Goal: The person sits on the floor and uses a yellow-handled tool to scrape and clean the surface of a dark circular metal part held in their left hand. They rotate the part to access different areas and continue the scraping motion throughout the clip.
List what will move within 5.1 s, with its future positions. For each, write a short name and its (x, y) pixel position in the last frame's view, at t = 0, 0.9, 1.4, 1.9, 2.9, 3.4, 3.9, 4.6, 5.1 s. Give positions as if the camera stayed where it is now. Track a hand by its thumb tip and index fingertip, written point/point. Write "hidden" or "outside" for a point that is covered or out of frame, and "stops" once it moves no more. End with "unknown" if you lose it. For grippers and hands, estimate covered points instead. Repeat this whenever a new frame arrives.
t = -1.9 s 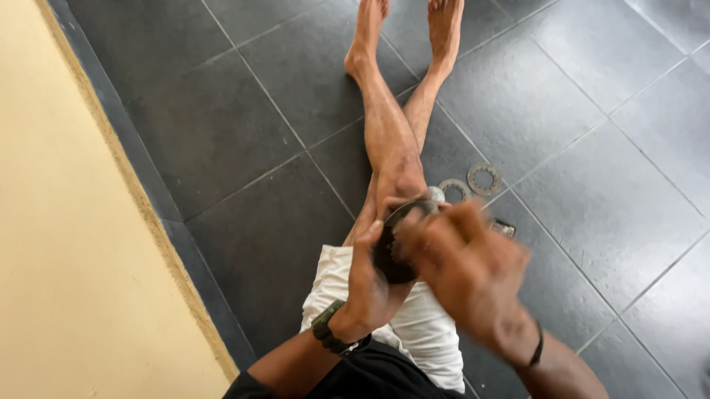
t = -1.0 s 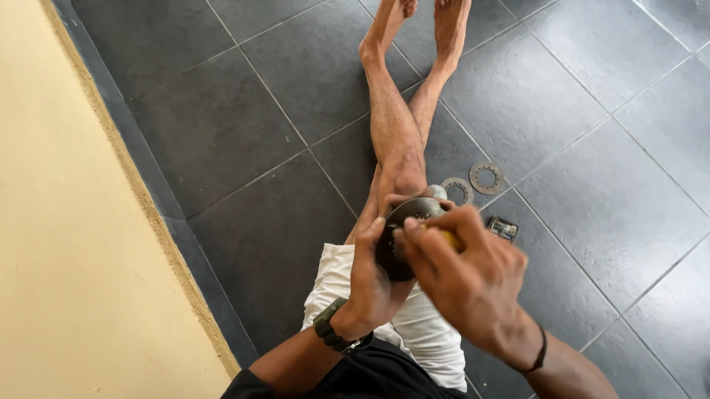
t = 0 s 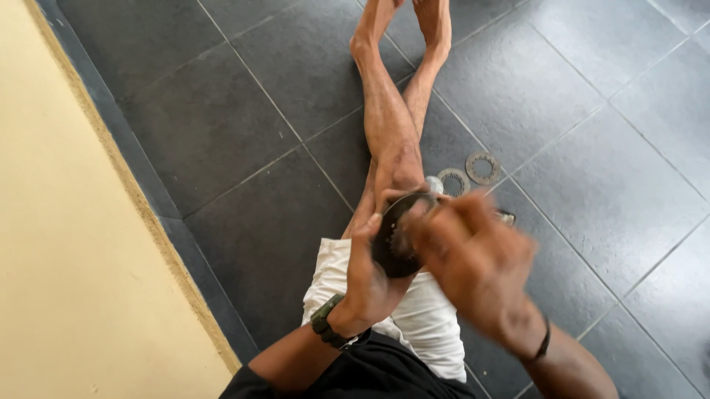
dark circular metal plate: (404, 233) (417, 240) (417, 233) (411, 234) stops
yellow-handled tool: (457, 222) (481, 216) (453, 227) (453, 223) (450, 229) (448, 232) stops
left hand: (380, 214)/(415, 197) (394, 219)/(422, 198) (391, 212)/(437, 189) (382, 210)/(426, 200) (383, 215)/(416, 190) (379, 212)/(419, 192) (378, 213)/(404, 172) (385, 211)/(398, 160) (385, 212)/(427, 203)
right hand: (421, 214)/(417, 211) (427, 201)/(447, 213) (412, 217)/(427, 218) (417, 206)/(432, 213) (414, 208)/(440, 214) (412, 213)/(436, 228) (402, 231)/(420, 238) (410, 226)/(425, 226) (417, 213)/(430, 218)

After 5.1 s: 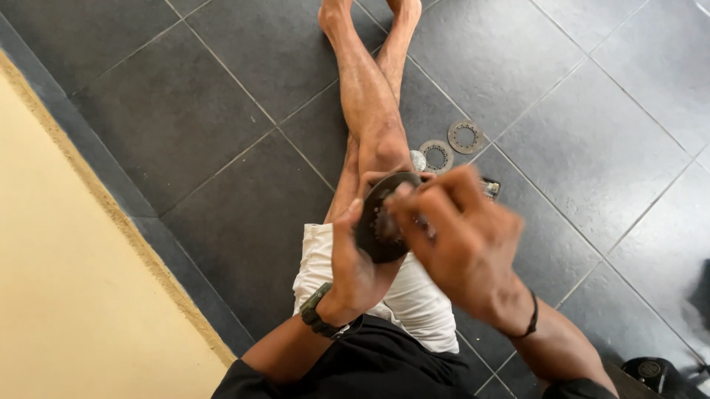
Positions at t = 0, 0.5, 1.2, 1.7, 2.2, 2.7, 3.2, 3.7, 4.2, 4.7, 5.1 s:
yellow-handled tool: (426, 218) (427, 219) (421, 219) (428, 209) (429, 208) hidden hidden hidden (420, 228) (427, 232) (425, 233)
left hand: (358, 200)/(401, 186) (361, 199)/(395, 189) (356, 199)/(389, 187) (360, 202)/(393, 183) (358, 202)/(388, 187) (356, 208)/(364, 148) (354, 208)/(360, 147) (353, 205)/(399, 186) (357, 207)/(391, 181) (362, 207)/(402, 193) (361, 209)/(396, 190)
right hand: (392, 198)/(405, 202) (391, 198)/(407, 202) (387, 198)/(405, 207) (390, 188)/(416, 200) (389, 187)/(417, 197) (387, 198)/(421, 212) (393, 210)/(401, 207) (375, 223)/(397, 231) (371, 231)/(391, 231) (391, 202)/(414, 228) (380, 224)/(406, 234)

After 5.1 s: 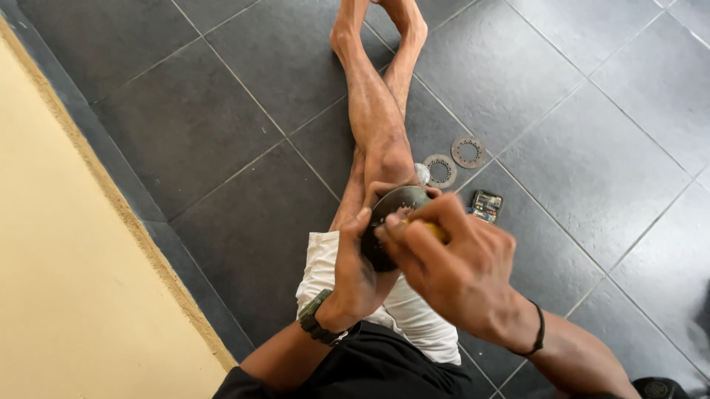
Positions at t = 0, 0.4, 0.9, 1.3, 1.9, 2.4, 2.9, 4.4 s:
dark circular metal plate: (394, 225) (394, 223) (393, 222) (392, 226) (405, 230) (414, 226) (405, 224) (365, 245)
yellow-handled tool: (429, 231) (428, 232) (420, 235) (436, 221) (461, 220) (467, 217) (444, 230) (403, 254)
left hand: (368, 207)/(401, 190) (369, 206)/(411, 190) (363, 204)/(405, 183) (367, 210)/(407, 195) (380, 212)/(421, 196) (384, 209)/(428, 198) (378, 212)/(417, 201) (342, 223)/(387, 203)
right hand: (387, 221)/(412, 231) (387, 225)/(399, 236) (376, 237)/(395, 243) (412, 215)/(404, 217) (415, 206)/(437, 218) (440, 194)/(441, 211) (411, 232)/(412, 221) (370, 220)/(391, 240)

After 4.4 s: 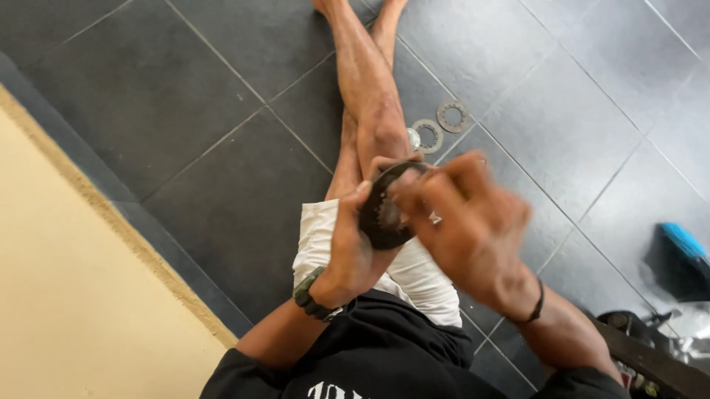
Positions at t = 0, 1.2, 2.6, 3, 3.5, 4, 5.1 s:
dark circular metal plate: (393, 205) (410, 194) (389, 182) (359, 155) (347, 116) (388, 102) (405, 103)
yellow-handled tool: (435, 211) (476, 163) (420, 183) (398, 148) (372, 107) (425, 97) (438, 99)
left hand: (369, 183)/(411, 161) (379, 170)/(430, 153) (347, 157)/(399, 143) (320, 133)/(367, 109) (309, 96)/(351, 71) (359, 79)/(396, 60) (373, 80)/(416, 65)
right hand: (398, 178)/(422, 197) (452, 145)/(467, 152) (388, 182)/(407, 186) (373, 159)/(374, 153) (338, 113)/(351, 110) (394, 83)/(410, 97) (396, 104)/(411, 102)

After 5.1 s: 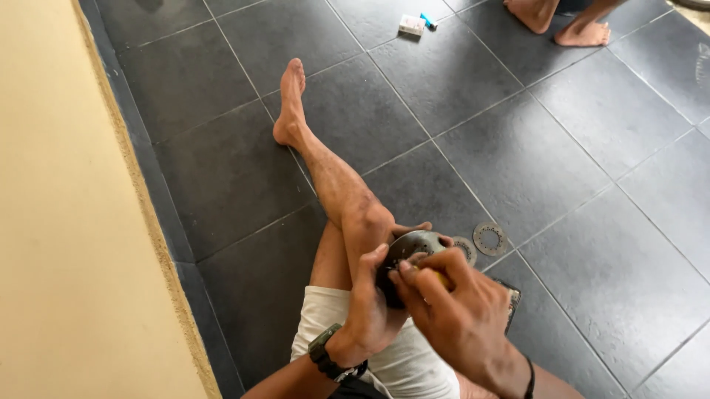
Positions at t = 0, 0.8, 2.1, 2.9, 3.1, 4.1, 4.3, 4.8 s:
yellow-handled tool: (435, 277) (452, 257) (440, 275) (463, 251) (466, 252) (440, 276) (447, 265) (427, 290)
right hand: (397, 273)/(412, 273) (425, 230)/(445, 252) (416, 276)/(423, 271) (418, 249)/(431, 271) (422, 234)/(443, 258) (414, 270)/(418, 272) (417, 270)/(422, 259) (403, 281)/(404, 288)

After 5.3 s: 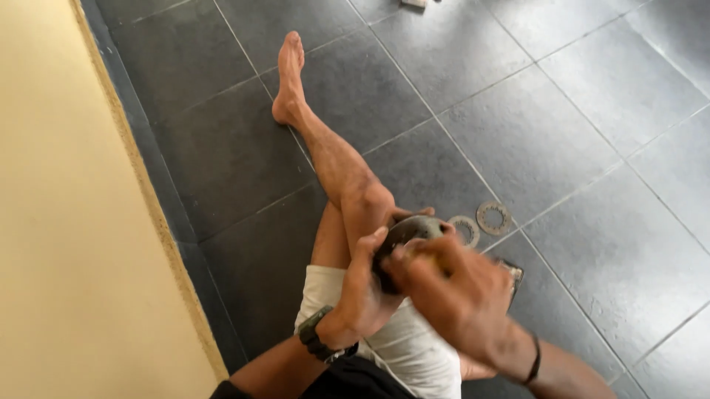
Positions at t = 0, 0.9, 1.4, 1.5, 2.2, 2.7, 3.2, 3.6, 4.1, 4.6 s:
dark circular metal plate: (408, 253) (410, 254) (408, 251) (405, 251) (406, 254) (397, 235) (397, 231) (402, 236) (402, 240) (396, 241)
yellow-handled tool: (433, 263) (433, 261) (430, 257) (461, 225) (460, 232) (441, 221) (420, 236) (437, 212) (431, 241) (438, 223)
left hand: (386, 228)/(426, 219) (386, 229)/(428, 216) (384, 225)/(426, 214) (386, 225)/(421, 221) (387, 228)/(425, 217) (375, 210)/(418, 194) (374, 207)/(416, 192) (381, 209)/(422, 193) (380, 215)/(419, 199) (375, 214)/(416, 202)
right hand: (405, 262)/(414, 260) (405, 256)/(404, 262) (394, 250)/(410, 263) (427, 207)/(440, 227) (419, 217)/(439, 235) (412, 216)/(414, 217) (395, 229)/(396, 238) (415, 212)/(425, 215) (398, 241)/(407, 245) (420, 219)/(412, 221)

